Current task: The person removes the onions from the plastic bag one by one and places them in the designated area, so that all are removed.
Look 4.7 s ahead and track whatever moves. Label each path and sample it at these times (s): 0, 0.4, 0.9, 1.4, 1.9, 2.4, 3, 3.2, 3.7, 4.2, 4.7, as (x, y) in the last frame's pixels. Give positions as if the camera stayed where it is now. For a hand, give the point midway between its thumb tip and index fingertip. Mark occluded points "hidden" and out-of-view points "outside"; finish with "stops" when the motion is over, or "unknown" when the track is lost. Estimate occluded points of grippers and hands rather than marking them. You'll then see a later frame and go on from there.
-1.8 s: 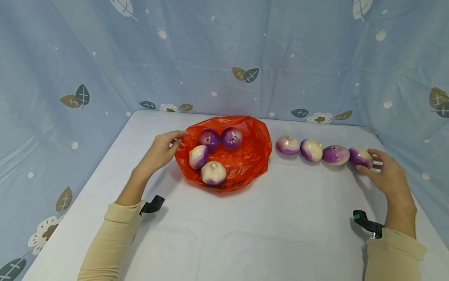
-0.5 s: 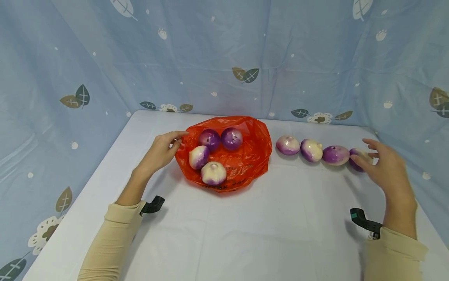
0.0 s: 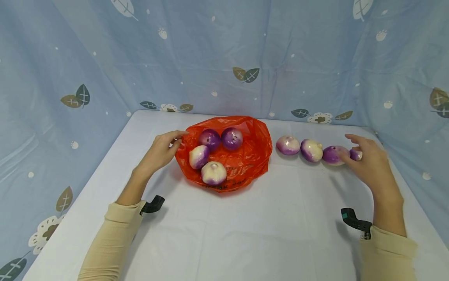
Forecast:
right hand: (344, 144) (330, 146) (316, 148) (302, 151) (288, 156) (277, 160) (266, 165) (261, 166) (249, 164) (231, 167) (220, 171)

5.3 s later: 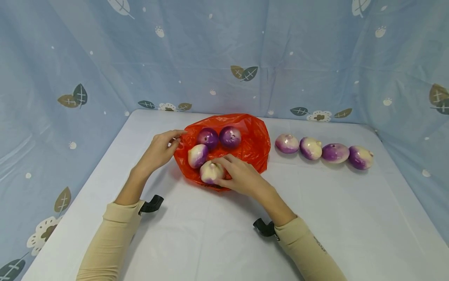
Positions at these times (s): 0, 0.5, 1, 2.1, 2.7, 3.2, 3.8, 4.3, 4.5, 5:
white onion with purple blotches: (212, 173) (212, 173) (212, 172) (215, 171) (220, 168) (226, 163) (231, 160) (236, 157) (238, 156) (244, 152)
right hand: (211, 175) (209, 175) (210, 176) (212, 175) (218, 171) (224, 166) (230, 163) (235, 159) (237, 158) (243, 154)

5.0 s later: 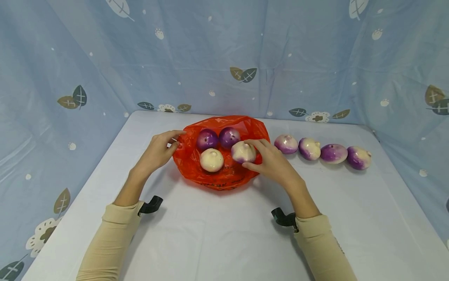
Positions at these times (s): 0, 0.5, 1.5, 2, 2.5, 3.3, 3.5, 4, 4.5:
white onion with purple blotches: (243, 152) (249, 150) (266, 150) (274, 153) (279, 156) (283, 159) (283, 160) (285, 163) (285, 164)
right hand: (242, 155) (249, 152) (266, 153) (275, 155) (281, 159) (285, 162) (285, 163) (287, 165) (287, 166)

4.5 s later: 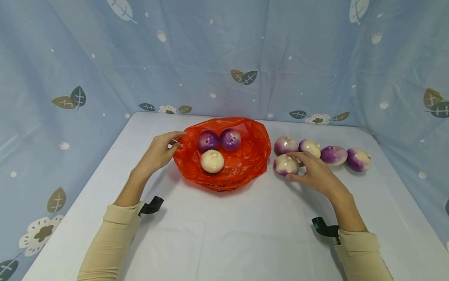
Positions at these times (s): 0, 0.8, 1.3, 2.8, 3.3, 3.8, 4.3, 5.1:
right hand: (288, 167) (288, 168) (290, 166) (284, 157) (273, 155) (258, 156) (244, 158) (223, 162)

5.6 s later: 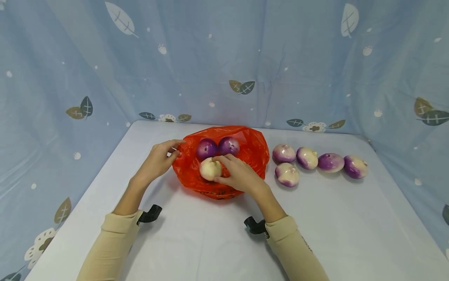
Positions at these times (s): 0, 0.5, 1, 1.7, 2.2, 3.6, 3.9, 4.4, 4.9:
cream onion with purple base: (211, 169) (210, 168) (211, 168) (213, 169) (219, 168) (238, 163) (242, 163) (249, 160) (258, 158)
right hand: (212, 172) (208, 171) (209, 171) (212, 172) (217, 171) (237, 167) (241, 166) (249, 164) (258, 162)

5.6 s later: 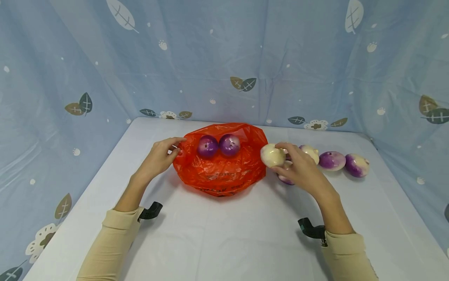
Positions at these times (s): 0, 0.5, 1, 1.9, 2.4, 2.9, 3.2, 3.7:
cream onion with purple base: (273, 155) (284, 155) (294, 156) (309, 163) (311, 167) (312, 171) (310, 172) (309, 173)
right hand: (275, 160) (288, 159) (297, 160) (313, 166) (316, 172) (317, 176) (315, 176) (313, 177)

